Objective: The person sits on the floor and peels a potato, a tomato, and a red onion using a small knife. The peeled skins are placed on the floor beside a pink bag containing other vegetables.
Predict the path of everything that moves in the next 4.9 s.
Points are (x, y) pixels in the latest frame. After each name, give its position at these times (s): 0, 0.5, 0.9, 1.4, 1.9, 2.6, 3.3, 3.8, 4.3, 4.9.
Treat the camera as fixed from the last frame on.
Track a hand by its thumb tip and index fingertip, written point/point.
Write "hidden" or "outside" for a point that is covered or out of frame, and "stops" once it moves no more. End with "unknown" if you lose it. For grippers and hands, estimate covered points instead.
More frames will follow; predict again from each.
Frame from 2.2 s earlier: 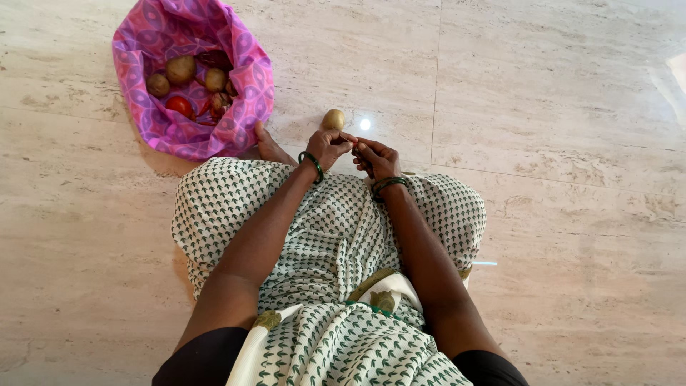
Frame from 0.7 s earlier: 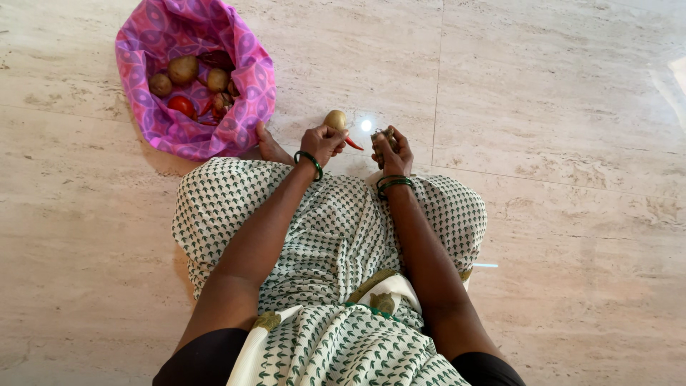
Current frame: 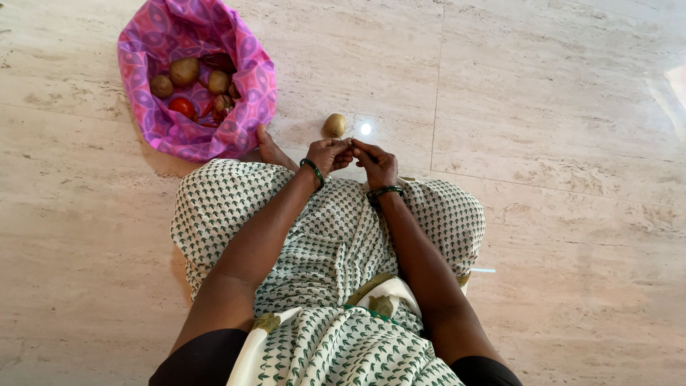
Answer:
red chili pepper: hidden hidden (344, 139) (347, 142) (349, 145) (356, 136) (364, 128) stops
red-orange tomato: (181, 107) (181, 107) (181, 107) (181, 107) (181, 107) (181, 107) hidden hidden hidden (214, 101)
small folded dark green cloth: (355, 149) (356, 149) (359, 150) (355, 153) (398, 137) (420, 136) (417, 139) (413, 140) stops
left hand: (347, 140)/(349, 145) (348, 141)/(347, 147) (339, 129)/(339, 135) (348, 145)/(347, 146) (344, 136)/(342, 134) (374, 125)/(369, 124) (195, 80)/(183, 74) (197, 114)/(184, 90) (202, 124)/(187, 98) (223, 112)/(203, 92)
right hand: (356, 150)/(356, 140) (355, 152)/(356, 143) (358, 150)/(360, 143) (354, 155)/(356, 147) (404, 137)/(408, 132) (424, 130)/(426, 127) (420, 136)/(425, 133) (416, 137)/(419, 135) (415, 136)/(419, 134) (412, 140)/(415, 138)

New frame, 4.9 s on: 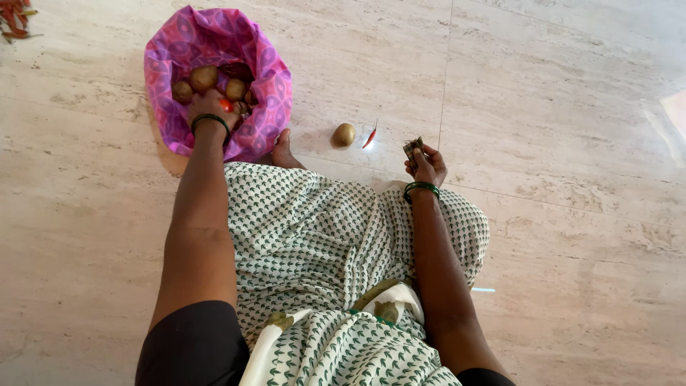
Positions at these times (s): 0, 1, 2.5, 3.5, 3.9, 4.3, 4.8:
red-orange tomato: (224, 105) (239, 100) (362, 164) (357, 160) (359, 162) stops
small folded dark green cloth: (414, 150) (408, 150) (371, 158) stops
left hand: (233, 116)/(215, 96) (230, 78)/(232, 95) (355, 153)/(363, 151) (364, 168)/(361, 150) (363, 165)/(362, 151) (366, 168)/(362, 153) (366, 170)/(361, 155)
right hand: (417, 149)/(420, 147) (412, 149)/(414, 147) (380, 165)/(373, 149) (374, 165)/(363, 150) (372, 167)/(360, 151) (379, 164)/(370, 147) (378, 168)/(366, 149)

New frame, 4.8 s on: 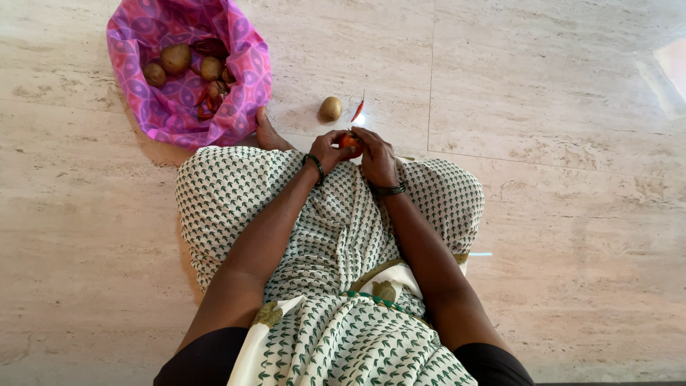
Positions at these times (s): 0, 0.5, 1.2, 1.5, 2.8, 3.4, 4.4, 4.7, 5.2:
red-orange tomato: (349, 145) (346, 140) (349, 138) (340, 128) (341, 135) (346, 138) (338, 137) (345, 143) (346, 145)
left hand: (355, 149)/(349, 133) (350, 144)/(345, 132) (347, 135)/(348, 128) (336, 126)/(342, 124) (340, 132)/(340, 127) (342, 132)/(342, 126) (334, 130)/(335, 129) (339, 132)/(340, 132) (341, 133)/(343, 133)

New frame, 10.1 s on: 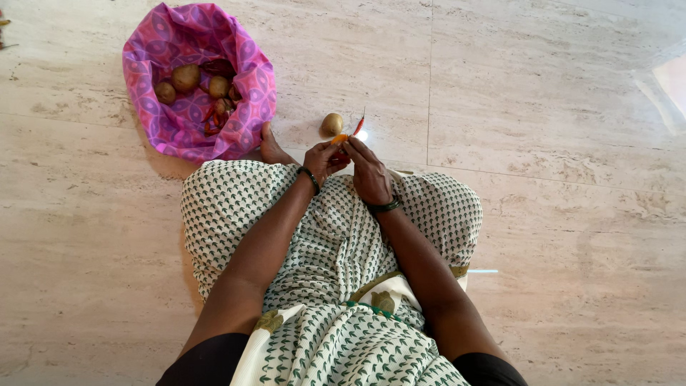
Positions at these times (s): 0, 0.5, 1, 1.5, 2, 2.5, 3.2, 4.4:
red-orange tomato: (340, 147) (346, 154) (348, 159) (348, 159) (338, 151) stops

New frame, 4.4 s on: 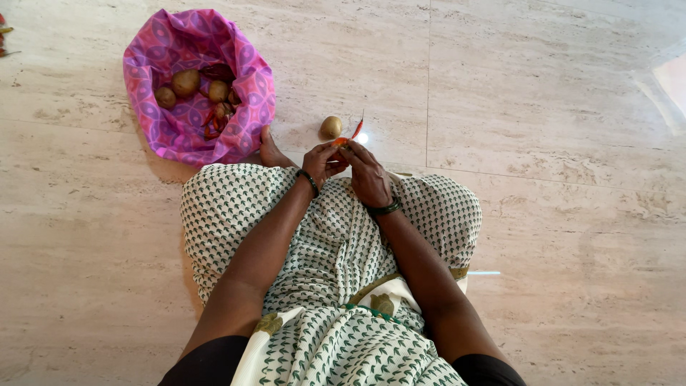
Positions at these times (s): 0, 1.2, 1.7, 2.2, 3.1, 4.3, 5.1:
left hand: (335, 146)/(338, 144) (340, 149)/(341, 151) (339, 150)/(342, 151) (343, 154)/(344, 153) (349, 159)/(343, 146) (345, 154)/(342, 151) (335, 148)/(334, 146)

